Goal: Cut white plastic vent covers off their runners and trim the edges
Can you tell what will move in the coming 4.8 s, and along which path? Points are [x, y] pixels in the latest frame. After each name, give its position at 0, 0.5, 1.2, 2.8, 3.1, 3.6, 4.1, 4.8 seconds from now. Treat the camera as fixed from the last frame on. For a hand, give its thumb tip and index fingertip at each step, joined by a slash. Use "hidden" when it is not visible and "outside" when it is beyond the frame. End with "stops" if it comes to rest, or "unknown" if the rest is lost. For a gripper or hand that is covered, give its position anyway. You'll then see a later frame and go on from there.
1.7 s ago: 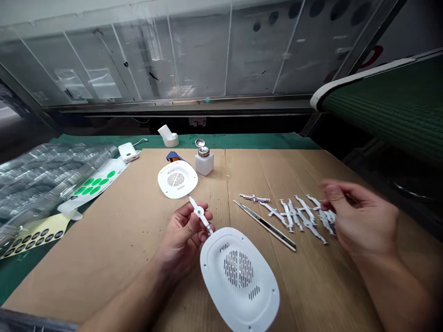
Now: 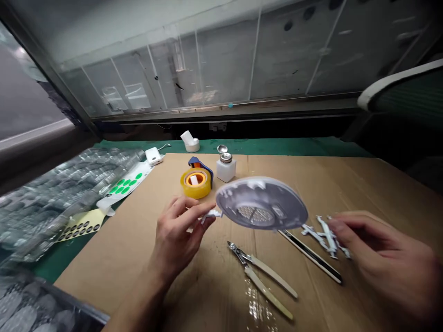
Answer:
white oval vent cover: hidden [173, 223] [177, 227] [210, 225] [213, 227] [219, 230] [203, 205] [200, 209]
white oval vent cover: [261, 204] [280, 246] [289, 251] [319, 236] [332, 247] [285, 228] [249, 140] [204, 119]
white plastic runner: [210, 215] [231, 238] [234, 238] [260, 228] [262, 232] [251, 232] [215, 182] [202, 179]
cream-handled side cutters: [258, 274] [258, 274] [258, 274] [258, 274] [258, 274] [258, 274] [258, 274] [270, 251]
left hand: [210, 217]/[215, 207] [224, 235]/[235, 226] [227, 237]/[234, 227] [205, 254]/[200, 200] [204, 258]/[203, 204] [201, 223]/[205, 194] [214, 226]/[201, 193] [218, 223]/[200, 192]
right hand: [328, 220]/[331, 225] [307, 238]/[305, 237] [312, 235]/[309, 237] [343, 221]/[341, 216] unknown

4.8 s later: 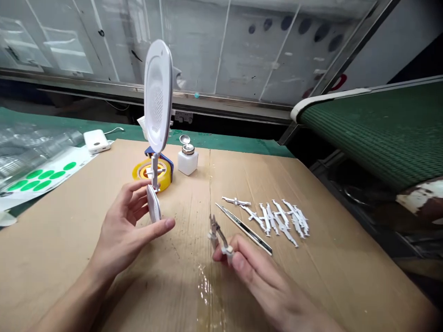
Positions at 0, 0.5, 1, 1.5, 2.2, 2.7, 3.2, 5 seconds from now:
white oval vent cover: [154, 205] [171, 226] [180, 235] [183, 238] [184, 241] [163, 256] [45, 279] [110, 240]
white oval vent cover: [158, 96] [280, 156] [287, 185] [289, 192] [293, 222] [293, 221] [180, 269] [199, 241]
white plastic runner: [155, 171] [196, 204] [208, 219] [212, 223] [218, 233] [207, 237] [131, 330] [238, 242]
cream-handled side cutters: [221, 240] [211, 254] [211, 265] [214, 265] [205, 276] [197, 285] outside [228, 272]
left hand: [171, 219]/[153, 186] [190, 247]/[177, 198] [197, 261]/[187, 206] [199, 265]/[190, 209] [201, 271]/[195, 213] [183, 287]/[179, 222] [61, 305]/[83, 242] [215, 275]/[202, 216]
right hand: [228, 249]/[222, 269] [234, 258]/[208, 273] [223, 254]/[198, 284] [223, 257]/[217, 302] unknown

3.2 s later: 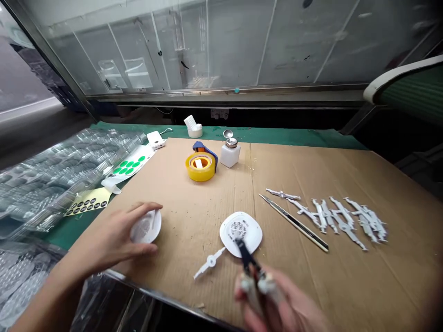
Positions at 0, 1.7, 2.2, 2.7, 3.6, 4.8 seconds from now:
white oval vent cover: [146, 227] [176, 212] [176, 212] [176, 212] [176, 212] [232, 227]
white oval vent cover: [241, 233] [254, 217] [254, 217] [245, 219] [150, 182] hidden
white plastic runner: [210, 262] [292, 224] [293, 231] [250, 223] [220, 229] hidden
cream-handled side cutters: [253, 277] [279, 260] [275, 256] [272, 253] [263, 241] [272, 242]
slim metal utility knife: [296, 224] [296, 224] [296, 224] [296, 224] [296, 224] [292, 206]
left hand: [157, 244]/[164, 208] [268, 250]/[252, 200] [268, 252]/[253, 198] [260, 245]/[246, 206] [142, 171]/[159, 152] [225, 197]/[262, 204]
right hand: [279, 305]/[241, 279] [289, 246]/[269, 277] unknown

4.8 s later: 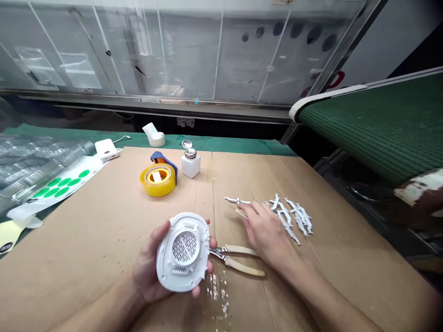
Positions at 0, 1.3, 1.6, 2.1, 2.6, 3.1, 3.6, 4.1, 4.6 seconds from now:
white oval vent cover: [183, 252] [199, 293] [200, 293] [201, 293] [203, 295] [203, 296] [203, 292] [202, 298] [202, 298]
slim metal utility knife: [244, 215] [250, 242] [250, 242] [250, 243] [246, 243] [251, 243] stops
left hand: [174, 218]/[212, 221] [207, 255]/[239, 303] [208, 256]/[239, 301] [211, 256]/[240, 302] [213, 251]/[241, 304] [210, 249]/[241, 297] [213, 254]/[236, 307] [211, 259]/[238, 303] [214, 257]/[239, 304]
right hand: [247, 216]/[237, 207] [233, 270]/[235, 266] [232, 269]/[236, 268] [230, 266]/[237, 270] [227, 264]/[233, 256] [234, 266]/[237, 254] [233, 273]/[237, 266] [231, 274]/[241, 272] [229, 275]/[241, 274]

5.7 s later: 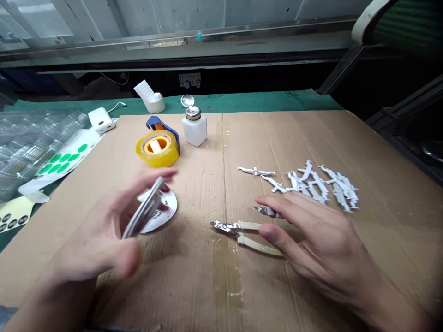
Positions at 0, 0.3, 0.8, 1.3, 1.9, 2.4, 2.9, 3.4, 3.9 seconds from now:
white oval vent cover: [143, 208] [192, 284] [194, 297] [191, 302] [190, 304] [194, 303] [193, 302] [193, 298] [197, 297]
slim metal utility knife: [278, 214] [278, 240] [269, 243] [264, 244] [261, 244] [250, 250] [277, 220] [277, 207] [267, 215]
left hand: [161, 234]/[177, 178] [201, 208]/[240, 304] [213, 225]/[246, 318] [218, 228]/[249, 323] [220, 234]/[245, 315] [211, 225]/[239, 319] [207, 218]/outside [209, 217]/outside [212, 219]/[251, 316]
right hand: [261, 228]/[259, 207] [246, 271]/[243, 242] [231, 268]/[244, 261] [229, 268]/[250, 272] [226, 263]/[250, 272] [224, 272]/[236, 257] [250, 209]/[257, 221] [268, 203]/[259, 179] [254, 211]/[257, 205]

